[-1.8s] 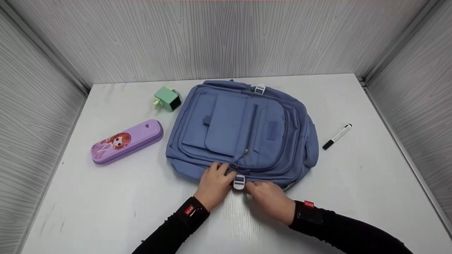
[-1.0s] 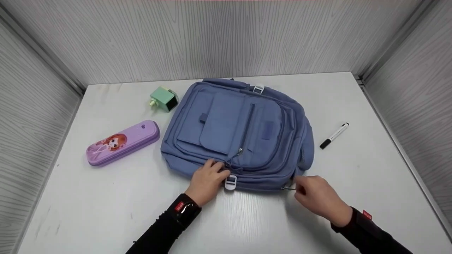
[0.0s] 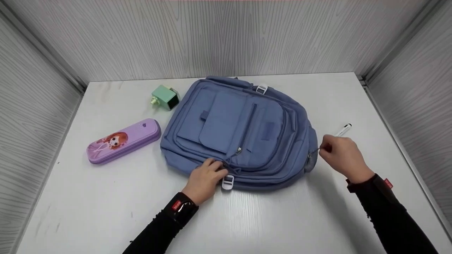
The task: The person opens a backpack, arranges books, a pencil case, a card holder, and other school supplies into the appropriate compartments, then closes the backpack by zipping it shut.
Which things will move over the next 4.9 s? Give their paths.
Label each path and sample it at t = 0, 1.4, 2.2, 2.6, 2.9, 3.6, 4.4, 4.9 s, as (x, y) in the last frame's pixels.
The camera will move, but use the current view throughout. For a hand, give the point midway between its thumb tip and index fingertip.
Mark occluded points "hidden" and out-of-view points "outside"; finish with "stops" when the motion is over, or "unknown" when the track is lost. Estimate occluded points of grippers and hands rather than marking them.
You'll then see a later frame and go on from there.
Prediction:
blue backpack: (238, 135) (246, 128) (243, 128) (243, 129) (243, 129) (244, 130) (245, 136) (245, 137)
left hand: (220, 171) (207, 140) (251, 167) (257, 177) (254, 174) (251, 182) (229, 185) (217, 182)
right hand: (321, 147) (304, 179) (287, 185) (282, 185) (285, 183) (304, 160) (320, 138) (310, 124)

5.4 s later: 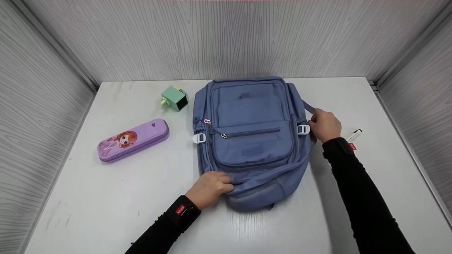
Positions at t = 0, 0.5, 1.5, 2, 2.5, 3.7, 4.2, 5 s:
left hand: (222, 185) (223, 184) (223, 184) (219, 180) (201, 151) (214, 155) (232, 177) (218, 166)
right hand: (310, 119) (310, 122) (268, 164) (261, 177) (263, 180) (291, 167) (309, 140) (303, 141)

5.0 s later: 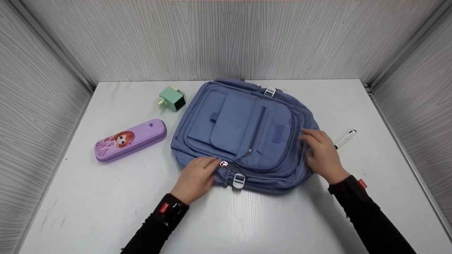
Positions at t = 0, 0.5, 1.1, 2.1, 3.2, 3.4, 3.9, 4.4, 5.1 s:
blue backpack: (244, 136) (248, 135) (248, 134) (245, 133) (246, 133) (246, 133) (246, 133) (246, 133) (253, 134)
left hand: (216, 165) (201, 153) (208, 161) (216, 168) (216, 169) (216, 169) (217, 169) (218, 171) (204, 157)
right hand: (300, 140) (274, 188) (287, 168) (232, 179) (267, 172) (283, 168) (312, 149) (308, 141) (311, 171)

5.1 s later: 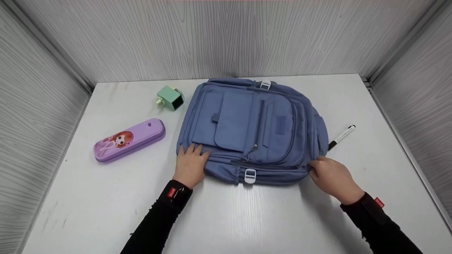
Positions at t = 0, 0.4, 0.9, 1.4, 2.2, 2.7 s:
left hand: (203, 156) (198, 136) (215, 143) (263, 182) (256, 178) unknown
right hand: (310, 167) (292, 188) (285, 189) (278, 185) (312, 153) unknown

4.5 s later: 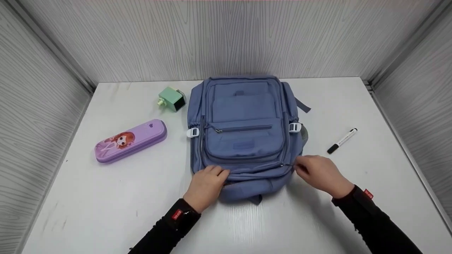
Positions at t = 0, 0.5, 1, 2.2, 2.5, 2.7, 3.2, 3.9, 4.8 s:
purple pencil case: (131, 141) (131, 141) (131, 141) (131, 141) (131, 141) (131, 141) (132, 141) (134, 147) (166, 163)
left hand: (224, 172) (221, 174) (221, 175) (221, 171) (209, 165) (178, 151) (117, 146) (112, 159) (139, 174)
right hand: (296, 165) (299, 133) (292, 124) (264, 160) (264, 155) (266, 146) (276, 118) stops

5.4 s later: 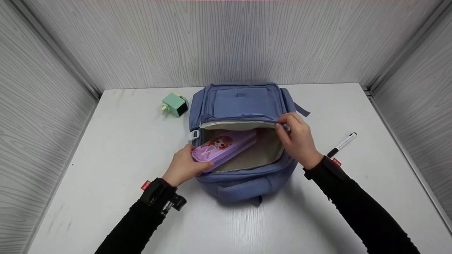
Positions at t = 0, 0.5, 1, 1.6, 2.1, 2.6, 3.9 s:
purple pencil case: (224, 147) (230, 139) (229, 143) hidden hidden hidden hidden
left hand: (202, 155) (213, 140) (219, 148) (216, 144) (215, 147) (214, 149) unknown
right hand: (275, 120) (274, 123) (273, 130) (273, 147) (326, 142) (329, 149) unknown

